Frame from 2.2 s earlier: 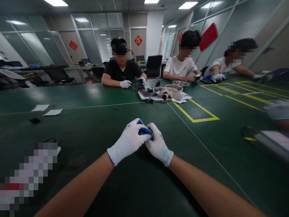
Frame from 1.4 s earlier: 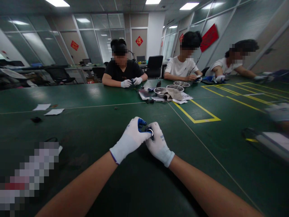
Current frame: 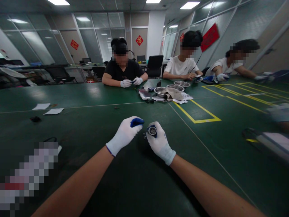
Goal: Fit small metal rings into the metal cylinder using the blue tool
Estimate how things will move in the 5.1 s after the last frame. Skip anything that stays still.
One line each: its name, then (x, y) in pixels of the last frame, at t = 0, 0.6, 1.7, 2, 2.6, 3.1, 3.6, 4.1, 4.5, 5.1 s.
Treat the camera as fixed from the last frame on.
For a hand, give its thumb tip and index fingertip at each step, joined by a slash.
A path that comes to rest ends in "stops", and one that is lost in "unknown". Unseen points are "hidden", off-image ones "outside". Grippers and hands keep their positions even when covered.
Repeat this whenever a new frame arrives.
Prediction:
left hand: (141, 127)/(144, 123) (151, 132)/(150, 131) (149, 133)/(147, 130) (149, 133)/(147, 128) (151, 137)/(155, 130) (151, 136)/(153, 132) (147, 139)/(149, 130) (148, 137)/(151, 133) (147, 139)/(150, 134) (146, 132)/(150, 128)

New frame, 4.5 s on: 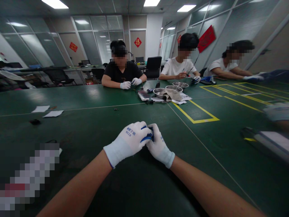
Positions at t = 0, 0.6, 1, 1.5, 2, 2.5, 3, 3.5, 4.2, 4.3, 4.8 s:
dark cylinder with metal rim: (150, 134) (150, 133) (150, 134) (148, 134) (157, 127) (154, 129) (152, 131) (150, 131) (149, 132) (149, 132) (151, 121)
left hand: (147, 140)/(150, 135) (146, 133)/(150, 129) (150, 135)/(151, 137) (148, 135)/(148, 136) (140, 133)/(143, 129) (142, 130)/(145, 127) (150, 132)/(151, 131) (148, 132)/(150, 130) (147, 131)/(146, 127) (147, 129)/(146, 125) (124, 116)/(116, 109)
right hand: (145, 137)/(146, 132) (144, 134)/(146, 132) (144, 138)/(145, 132) (143, 137)/(143, 133) (152, 127)/(154, 126) (147, 129)/(149, 129) (147, 135)/(147, 133) (146, 135)/(145, 131) (145, 135)/(145, 130) (145, 134)/(145, 130) (149, 123)/(150, 119)

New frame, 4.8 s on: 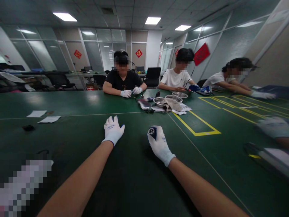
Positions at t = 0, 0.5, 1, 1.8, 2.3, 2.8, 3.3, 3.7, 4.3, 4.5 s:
dark cylinder with metal rim: (152, 131) (133, 115) (129, 113) (132, 115) (133, 116) (140, 122) (147, 128) (144, 130) (135, 138) (134, 137)
left hand: (123, 125)/(116, 117) (126, 125)/(124, 120) (135, 143)/(136, 135) (137, 150)/(141, 140) (131, 143)/(134, 137) (132, 134)/(135, 132) (131, 138)/(135, 136) (133, 141)/(137, 137) (137, 142)/(137, 130) (136, 140)/(136, 129)
right hand: (149, 134)/(150, 129) (132, 117)/(130, 112) (128, 116)/(128, 108) (142, 126)/(140, 118) (134, 119)/(131, 115) (140, 125)/(138, 118) (146, 132)/(146, 125) (144, 134)/(143, 127) (141, 140)/(137, 130) (139, 141)/(137, 130)

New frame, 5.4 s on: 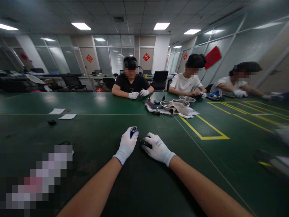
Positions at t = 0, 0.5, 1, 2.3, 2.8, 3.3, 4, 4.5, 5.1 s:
dark cylinder with metal rim: (134, 130) (136, 132) (133, 130) (132, 130) (131, 129) (141, 134) (135, 131) stops
small round metal insert: hidden hidden hidden hidden hidden (224, 137) (218, 144) (218, 144) hidden
left hand: (137, 131)/(137, 130) (139, 132)/(139, 131) (136, 129)/(136, 130) (135, 129)/(135, 129) (135, 129)/(135, 128) (143, 137)/(142, 128) (138, 132)/(137, 126) stops
right hand: (142, 146)/(141, 143) (145, 142)/(144, 142) (149, 132)/(150, 134) (153, 137)/(149, 135) unknown

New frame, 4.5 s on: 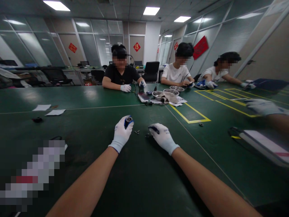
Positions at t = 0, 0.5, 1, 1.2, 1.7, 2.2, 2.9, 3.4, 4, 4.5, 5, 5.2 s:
small metal ring: (146, 136) (146, 136) (146, 136) (146, 136) (146, 136) (146, 136) (146, 136) (146, 134) (194, 122) hidden hidden hidden
right hand: (150, 129)/(148, 128) (172, 121)/(171, 121) (192, 122)/(193, 122) (192, 122)/(193, 122) (167, 124)/(166, 121) (149, 135)/(146, 134) (189, 123)/(192, 121) (148, 134)/(145, 133) (190, 122)/(190, 121) unknown

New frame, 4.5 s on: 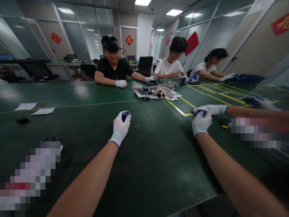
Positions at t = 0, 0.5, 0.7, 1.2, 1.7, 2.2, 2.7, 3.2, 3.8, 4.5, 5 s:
dark cylinder with metal rim: (126, 115) (125, 114) (125, 114) (125, 114) (128, 113) (127, 116) (148, 116) (151, 116) (153, 119) (133, 110) (129, 104)
small metal ring: (152, 130) (149, 130) (149, 130) (142, 126) hidden hidden hidden hidden hidden hidden hidden
left hand: (130, 114)/(128, 113) (129, 114)/(128, 113) (129, 114)/(128, 114) (128, 114)/(127, 114) (130, 115)/(128, 112) (123, 110)/(124, 111) (143, 123)/(143, 115) (142, 126)/(144, 119) (145, 128)/(147, 122) (130, 116)/(127, 109) (122, 112)/(123, 107)

